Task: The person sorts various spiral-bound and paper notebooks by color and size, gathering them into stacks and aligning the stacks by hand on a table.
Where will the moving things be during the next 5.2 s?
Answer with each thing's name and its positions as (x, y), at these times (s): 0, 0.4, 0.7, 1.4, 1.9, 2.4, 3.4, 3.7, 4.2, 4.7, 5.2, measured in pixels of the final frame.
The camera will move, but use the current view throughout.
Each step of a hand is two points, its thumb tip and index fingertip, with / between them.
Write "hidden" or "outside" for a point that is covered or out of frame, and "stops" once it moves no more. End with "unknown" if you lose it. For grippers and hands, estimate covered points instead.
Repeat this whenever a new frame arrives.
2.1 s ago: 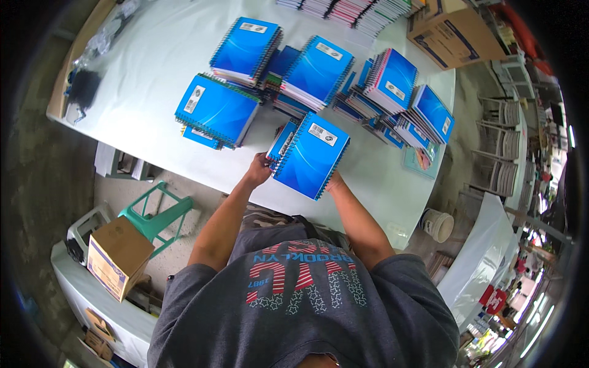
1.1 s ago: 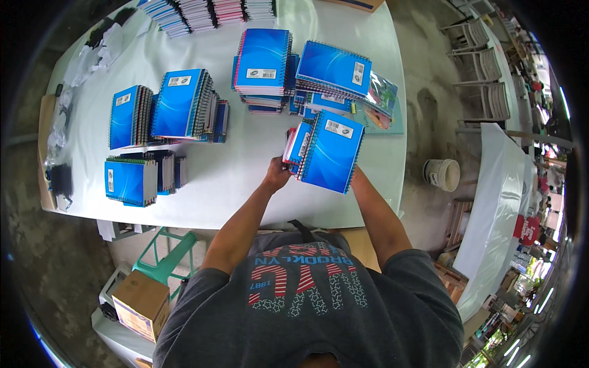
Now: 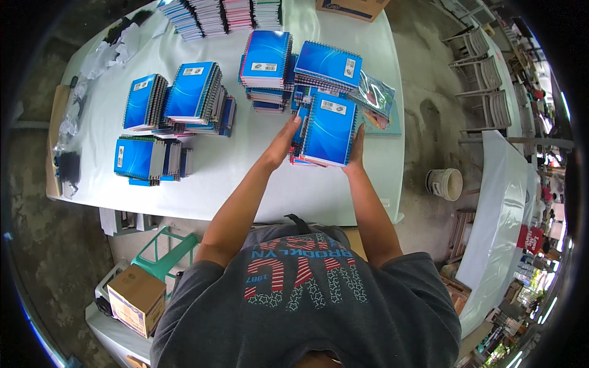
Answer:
stack of blue spiral notebooks: (327, 132) (325, 126) (322, 122) (318, 124) (310, 120) (324, 125) (328, 128) stops
stack of blue spiral notebooks: (196, 94) (196, 94) (196, 94) (196, 94) (196, 94) (196, 94) (196, 94) (196, 94) (213, 96) (214, 94) (219, 80)
left hand: (299, 119)/(299, 116) (302, 122)/(304, 113) (284, 122)/(279, 118) (300, 160)/(295, 150) (297, 158)/(292, 153) (296, 115)/(287, 100) (231, 144)/(226, 134) (228, 144)/(205, 140) (240, 136)/(209, 125) (241, 131)/(207, 120) (242, 121)/(213, 113)
right hand: (362, 123)/(341, 115) (359, 114)/(334, 108) (357, 129)/(356, 125) (331, 137)/(326, 131) (331, 132)/(323, 128) (376, 126)/(356, 107) (384, 168)/(397, 132) (254, 157)/(257, 132) (232, 118)/(248, 112) (237, 109)/(242, 103) (242, 100)/(242, 101)

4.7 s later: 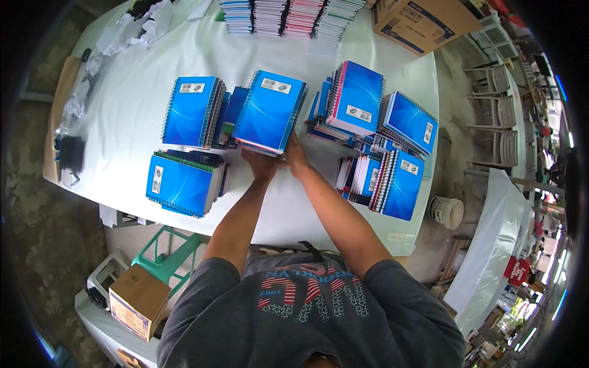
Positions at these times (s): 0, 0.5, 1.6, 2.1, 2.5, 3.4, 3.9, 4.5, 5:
stack of blue spiral notebooks: (269, 112) (277, 98) (290, 85) stops
stack of blue notebooks with green spiral: (184, 184) (184, 184) (184, 184) (184, 184) (189, 180) (232, 189) (307, 174) (335, 171) (337, 166)
left hand: (281, 151)/(246, 133) (282, 139)/(252, 126) (286, 144)/(256, 130) (178, 217)/(178, 212) (177, 167)/(187, 162) (211, 171)/(224, 164) (261, 155)/(275, 155) (281, 148)/(291, 150) (280, 146)/(292, 148)
right hand: (287, 130)/(288, 122) (293, 122)/(288, 120) (302, 121)/(299, 125) (302, 138)/(300, 142) (242, 164)/(247, 167) (262, 173)/(248, 172) (313, 172)/(306, 166) (327, 175)/(325, 168) (332, 174)/(329, 165)

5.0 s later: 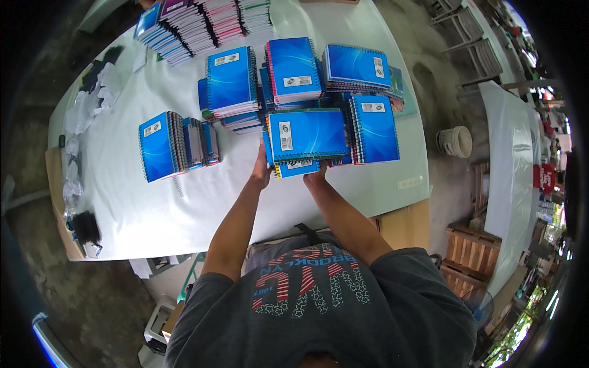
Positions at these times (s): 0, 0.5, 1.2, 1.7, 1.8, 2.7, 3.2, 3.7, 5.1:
stack of blue spiral notebooks: (168, 145) (168, 145) (176, 145) (175, 151) (175, 155) (226, 168) (229, 166) (245, 157) (239, 146)
thin clear spiral coil: (180, 172) (180, 172) (180, 172) (180, 172) (180, 172) hidden hidden hidden (253, 308)
left hand: (258, 141)/(273, 139) (188, 189)/(193, 183) (188, 145)/(196, 140) unknown
right hand: (319, 148)/(314, 141) (292, 178)/(289, 180) (231, 123)/(217, 128) (230, 127)/(216, 133) (232, 129)/(217, 134) (268, 142)/(252, 140) (274, 169)/(259, 168) (259, 171)/(264, 159) (259, 244)/(242, 225)

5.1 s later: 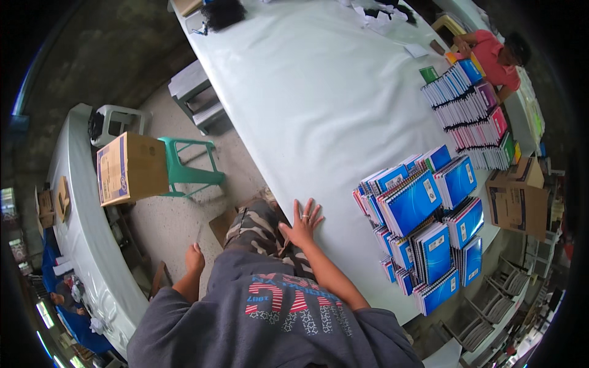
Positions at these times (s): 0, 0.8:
thin clear spiral coil: (198, 236) (196, 154)
left hand: (198, 243)/(197, 248) (199, 158)/(199, 161)
right hand: (282, 225)/(297, 201) (290, 131)/(308, 131)

